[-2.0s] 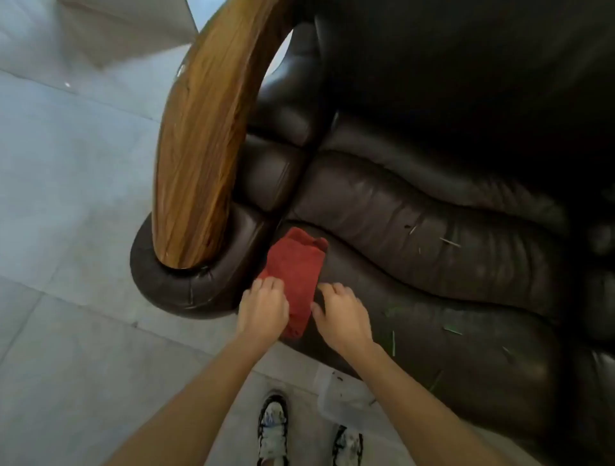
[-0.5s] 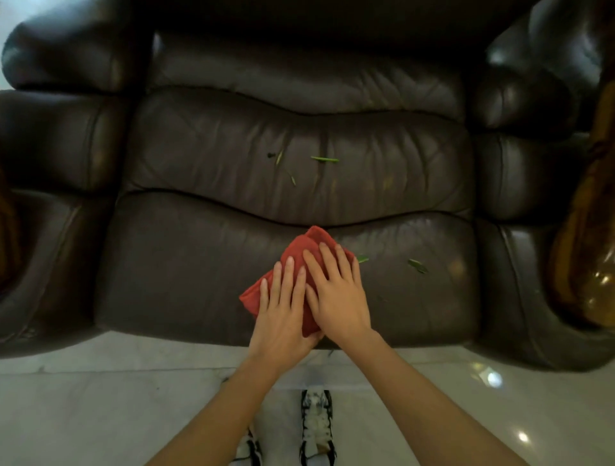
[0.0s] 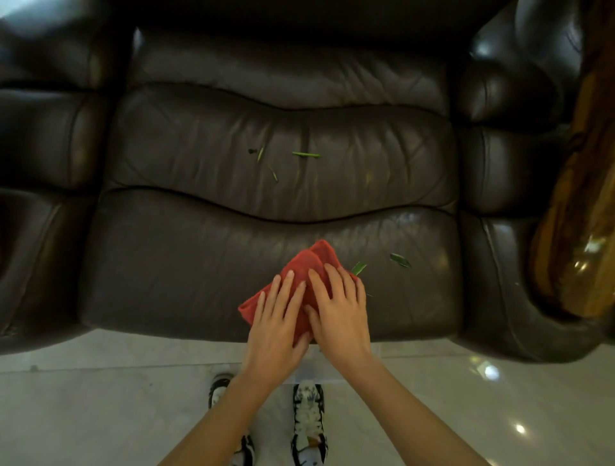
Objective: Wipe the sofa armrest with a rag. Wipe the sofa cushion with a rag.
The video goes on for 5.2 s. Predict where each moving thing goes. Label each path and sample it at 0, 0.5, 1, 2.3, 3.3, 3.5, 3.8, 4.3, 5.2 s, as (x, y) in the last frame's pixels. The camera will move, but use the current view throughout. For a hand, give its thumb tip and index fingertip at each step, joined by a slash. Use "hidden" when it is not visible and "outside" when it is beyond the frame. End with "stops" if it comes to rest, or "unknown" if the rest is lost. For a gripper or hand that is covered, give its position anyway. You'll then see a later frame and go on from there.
red rag: (298, 283) (298, 306) (240, 177) (301, 205) (289, 212) (259, 179) (296, 202) (275, 201) (337, 192)
left hand: (307, 334)/(301, 283) (294, 307)/(281, 298) (224, 165)/(211, 163) (280, 249)/(288, 215) (265, 252)/(278, 213) (242, 233)/(244, 192) (287, 251)/(288, 214) (259, 250)/(262, 217) (316, 228)/(332, 189)
right hand: (310, 310)/(314, 274) (304, 286)/(315, 265) (249, 149)/(261, 134) (321, 229)/(301, 209) (318, 220)/(293, 204) (285, 195)/(257, 182) (320, 223)/(296, 214) (301, 217)/(275, 208) (373, 207)/(344, 191)

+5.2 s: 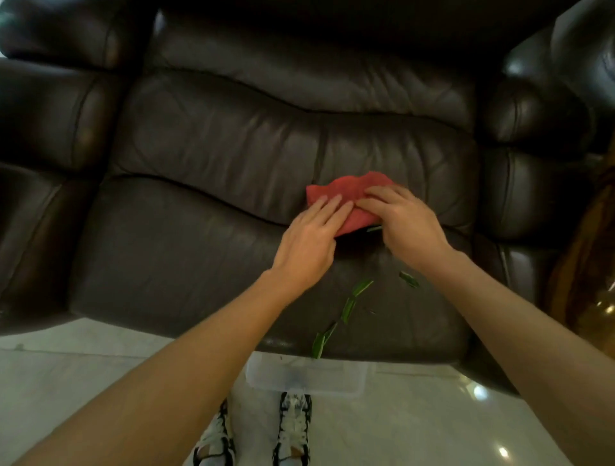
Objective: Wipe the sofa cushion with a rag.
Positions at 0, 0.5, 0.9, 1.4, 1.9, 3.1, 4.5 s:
red rag: (351, 201) (366, 268) (364, 222) (375, 226) (374, 262) (366, 308) (350, 332)
left hand: (324, 238)/(346, 198) (341, 294)/(371, 266) (330, 252)/(350, 224) (349, 257)/(364, 229) (342, 283)/(366, 256) (356, 351)/(353, 296) (332, 350)/(347, 327)
right hand: (387, 220)/(358, 201) (399, 274)/(365, 262) (392, 240)/(363, 225) (412, 223)/(384, 216) (408, 255)/(385, 246) (356, 315)/(371, 276) (344, 340)/(360, 312)

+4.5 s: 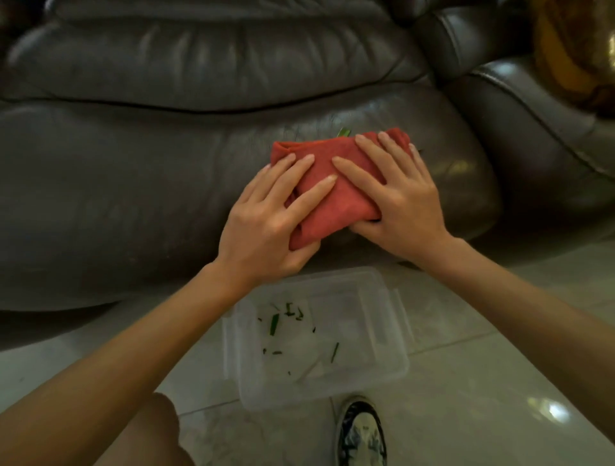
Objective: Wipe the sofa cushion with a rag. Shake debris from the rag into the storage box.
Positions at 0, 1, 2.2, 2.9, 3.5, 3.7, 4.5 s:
red rag: (336, 185) (340, 82) (356, 254) (359, 143) (339, 324) (340, 329) (315, 339)
left hand: (322, 224)/(327, 172) (308, 117)/(325, 62) (323, 282)/(337, 259) (315, 176)/(345, 132) (313, 340)/(333, 316) (300, 325)/(308, 308) (283, 332)/(273, 322)
right hand: (335, 211)/(339, 154) (378, 82)/(350, 56) (395, 276)/(366, 253) (422, 160)/(384, 127) (378, 326)/(354, 311) (369, 319)/(362, 305) (338, 330)/(337, 310)

